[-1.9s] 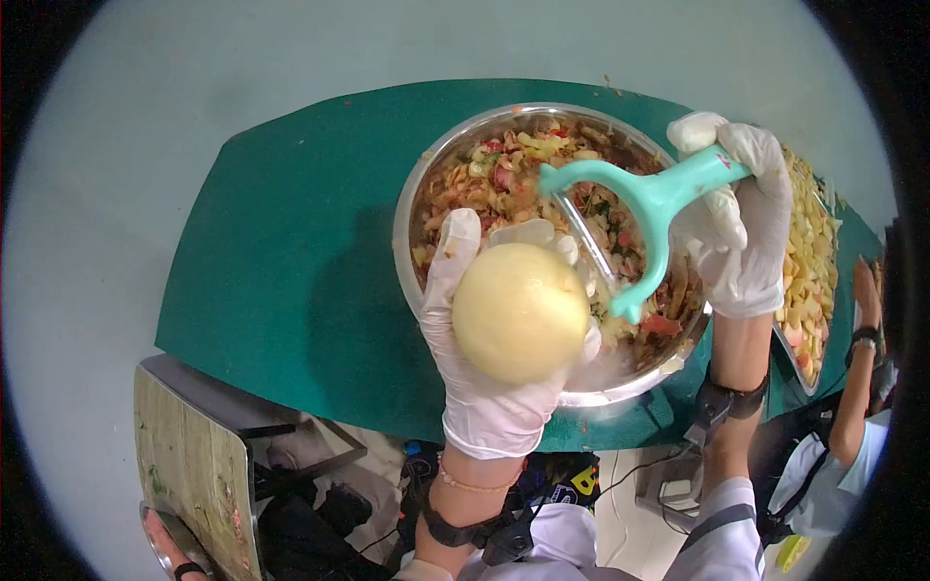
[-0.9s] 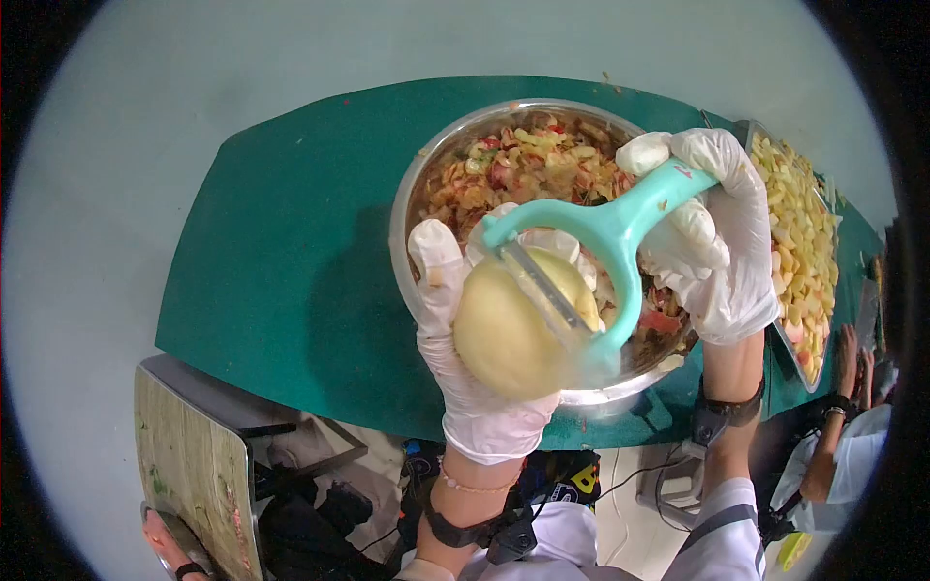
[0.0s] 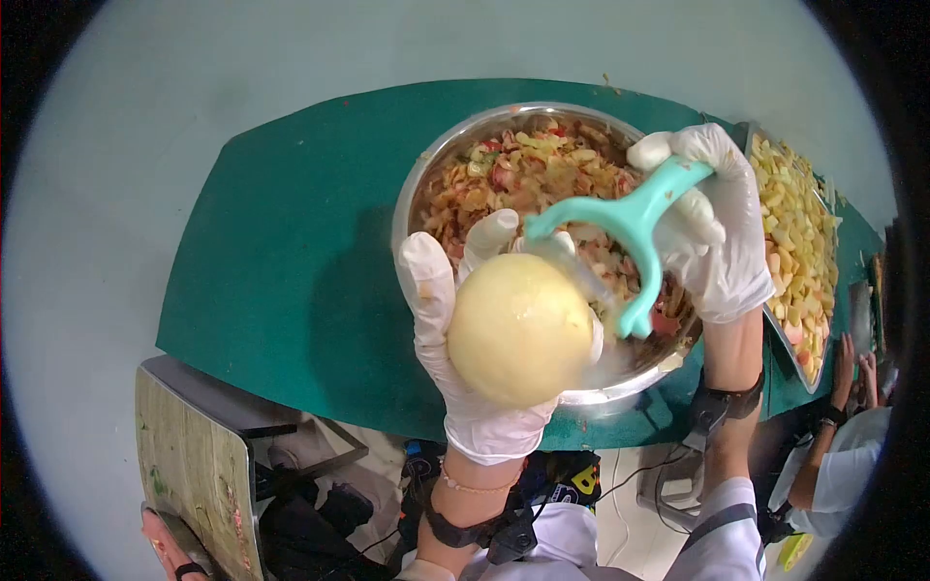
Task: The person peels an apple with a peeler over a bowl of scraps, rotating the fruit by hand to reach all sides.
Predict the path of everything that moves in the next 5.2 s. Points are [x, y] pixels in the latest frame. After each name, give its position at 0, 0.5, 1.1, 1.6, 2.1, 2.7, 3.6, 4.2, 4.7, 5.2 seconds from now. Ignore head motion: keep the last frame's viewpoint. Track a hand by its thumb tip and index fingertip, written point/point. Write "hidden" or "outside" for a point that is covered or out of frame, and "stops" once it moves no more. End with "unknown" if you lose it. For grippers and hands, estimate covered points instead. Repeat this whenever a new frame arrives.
peeled yellow apple: [519, 330] [527, 264] [518, 282] [534, 284] [533, 292] [550, 265] [542, 287] [550, 260] [552, 257] [555, 251]
mint green Y-shaped peeler: [634, 219] [647, 152] [642, 199] [656, 233] [663, 211] [634, 200] [617, 247] [673, 179] [667, 170] [680, 179]
left hand: [400, 260]/[500, 222] [414, 218]/[498, 189] [434, 218]/[517, 207] [447, 213]/[528, 198] [434, 233]/[531, 203] [481, 225]/[539, 208] [474, 234]/[520, 209] [468, 224]/[517, 189] [475, 235]/[524, 188] [520, 235]/[532, 186]
right hand: [685, 134]/[629, 150] [717, 111]/[658, 106] [731, 123]/[685, 133] [764, 140]/[714, 147] [756, 125]/[699, 134] [741, 128]/[689, 145] [735, 145]/[700, 167] [757, 109]/[719, 98] [766, 123]/[710, 116] [769, 123]/[726, 110]

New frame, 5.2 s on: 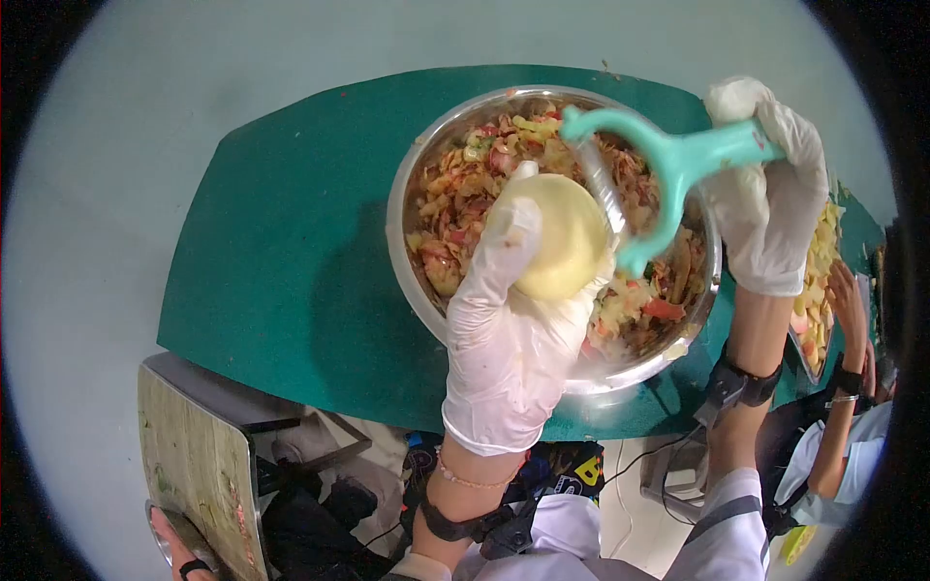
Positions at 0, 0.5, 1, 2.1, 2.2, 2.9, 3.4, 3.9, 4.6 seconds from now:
peeled yellow apple: [552, 237] [531, 246] [526, 267] [542, 249] [540, 240] [540, 237] [536, 219] [519, 219] [530, 227]
mint green Y-shaped peeler: [682, 161] [639, 201] [611, 235] [655, 144] [602, 197] [676, 220] [669, 195] [652, 160] [649, 160]
left hand: [515, 218]/[528, 170] [437, 196]/[540, 178] [441, 199]/[516, 177] [434, 191]/[527, 183] [440, 189]/[511, 178] [479, 191]/[527, 179] [448, 190]/[523, 180] [441, 205]/[514, 191] [458, 206]/[537, 189]
right hand: [772, 104]/[727, 90] [750, 113]/[695, 113] [747, 101]/[686, 96] [738, 92]/[701, 95] [718, 119]/[670, 126] [787, 192]/[735, 179] [778, 171]/[735, 160] [764, 110]/[714, 117] [756, 109]/[704, 107]

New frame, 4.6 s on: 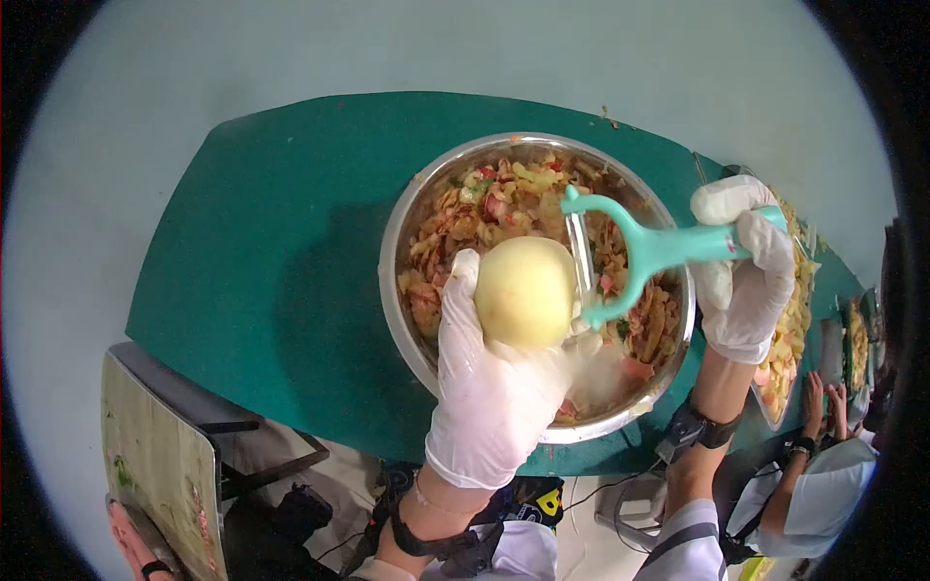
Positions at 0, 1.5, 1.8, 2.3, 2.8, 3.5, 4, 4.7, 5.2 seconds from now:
peeled yellow apple: [526, 292] [502, 320] [473, 324] [487, 333] [502, 324] [544, 296] [514, 315] [525, 313] [540, 298]
mint green Y-shaped peeler: [650, 250] [655, 281] [599, 311] [653, 278] [647, 294] [675, 243] [637, 286] [610, 311] [603, 287]
left hand: [460, 264]/[536, 253] [409, 270]/[506, 247] [410, 280]/[488, 246] [419, 283]/[505, 261] [448, 282]/[518, 261] [461, 255]/[531, 250] [449, 269]/[514, 248] [449, 271]/[516, 256] [490, 291]/[523, 254]
right hand: [758, 219]/[710, 207] [761, 238]/[723, 214] [718, 277]/[661, 250] [767, 245]/[711, 227] [769, 241]/[718, 218] [784, 220]/[739, 198] [740, 218]/[697, 207] [740, 249]/[686, 233] [745, 240]/[682, 229]

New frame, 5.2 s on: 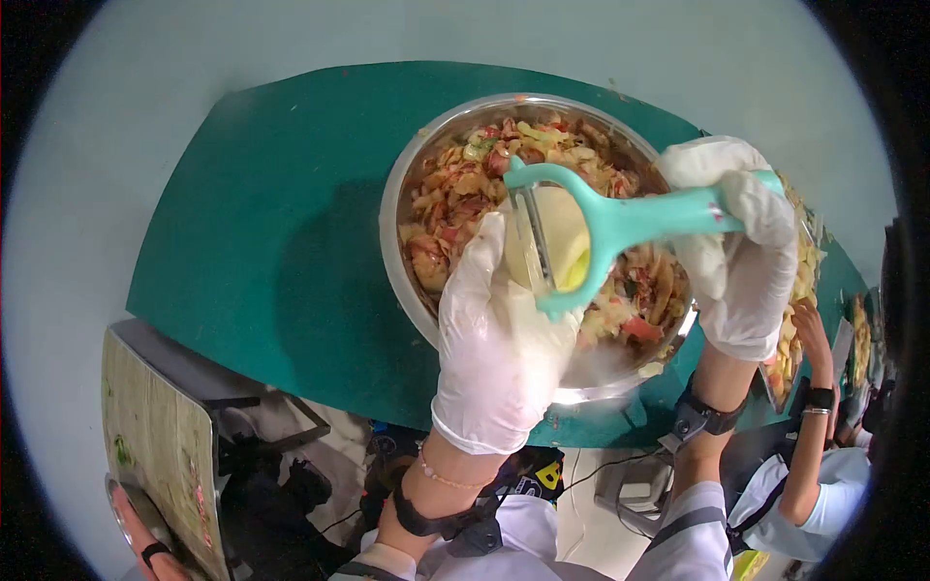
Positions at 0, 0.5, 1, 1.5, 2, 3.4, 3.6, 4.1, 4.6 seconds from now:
peeled yellow apple: [546, 241] [533, 248] [543, 244] [530, 253] [535, 226] [511, 279] [512, 277] [541, 239] [544, 253]
mint green Y-shaped peeler: [612, 224] [616, 242] [648, 220] [658, 202] [637, 201] [629, 245] [658, 213] [664, 168] [638, 206]
left hand: [493, 230]/[528, 199] [449, 208]/[507, 178] [476, 227]/[514, 193] [484, 221]/[522, 189] [464, 218]/[525, 188] [444, 236]/[505, 207] [444, 233]/[503, 206] [472, 212]/[513, 181] [468, 222]/[514, 184]
right hand: [755, 177]/[691, 166] [733, 182]/[681, 177] [756, 166]/[703, 158] [768, 161]/[708, 147] [762, 161]/[700, 141] [724, 160]/[669, 168] [743, 148]/[686, 146] [765, 143]/[721, 129] [749, 147]/[696, 133]

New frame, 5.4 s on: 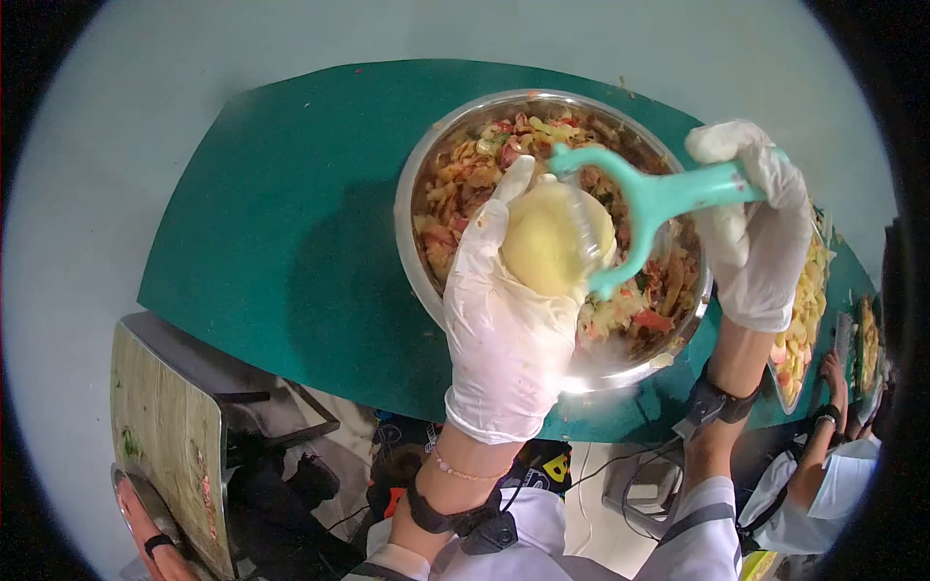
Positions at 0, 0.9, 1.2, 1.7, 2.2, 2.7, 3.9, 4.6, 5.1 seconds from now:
peeled yellow apple: [557, 240] [552, 246] [551, 245] [551, 245] [551, 244] [550, 244] [543, 255] [536, 261] [544, 260]
mint green Y-shaped peeler: [650, 198] [629, 234] [667, 211] [670, 198] [684, 205] [640, 247] [654, 265] [674, 240] [653, 253]
left hand: [496, 211]/[529, 173] [465, 212]/[526, 174] [454, 213]/[516, 177] [453, 211]/[511, 172] [455, 210]/[515, 173] [452, 211]/[519, 173] [455, 212]/[525, 178] [467, 214]/[536, 176] [470, 213]/[547, 185]
right hand: [755, 144]/[699, 144] [741, 170]/[681, 166] [763, 160]/[717, 157] [760, 157]/[719, 146] [782, 167]/[734, 158] [770, 205]/[719, 161] [783, 228]/[764, 196] [794, 203]/[765, 176] [772, 189]/[728, 168]

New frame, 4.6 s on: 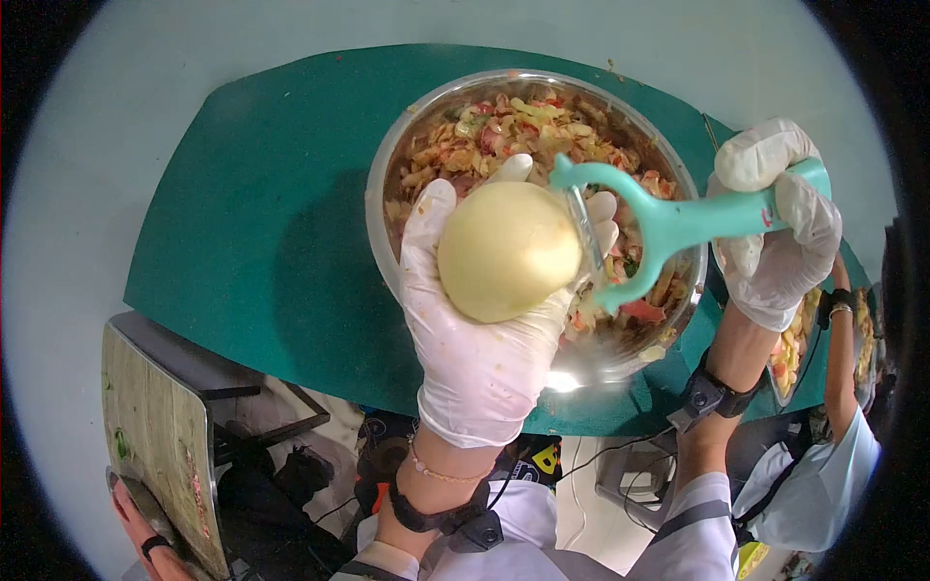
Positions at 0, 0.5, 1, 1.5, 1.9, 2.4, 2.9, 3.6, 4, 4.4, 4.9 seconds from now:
peeled yellow apple: [509, 250] [518, 248] [517, 260] [514, 257] [519, 213] [516, 213] [537, 195] [548, 225] [544, 243] [541, 274] [523, 211]
mint green Y-shaped peeler: [666, 225] [643, 240] [634, 239] [666, 195] [691, 116] [687, 126] [672, 166] [633, 201] [584, 216] [673, 206] [647, 163]
left hand: [429, 199]/[508, 154] [434, 198]/[522, 165] [424, 205]/[497, 169] [429, 195]/[488, 166] [445, 189]/[486, 150] [463, 173]/[529, 164] [451, 163]/[566, 162] [463, 194]/[521, 153] [477, 202]/[521, 166] [455, 191]/[520, 174] [440, 182]/[495, 153]
right hand: [796, 189]/[765, 159] [775, 173]/[726, 148] [780, 172]/[721, 155] [782, 139]/[726, 120] [797, 123]/[769, 107] [801, 134]/[778, 113] [802, 145]/[754, 106] [757, 135]/[696, 123] [749, 159]/[687, 147] [814, 168]/[784, 138] [757, 113]/[713, 97]

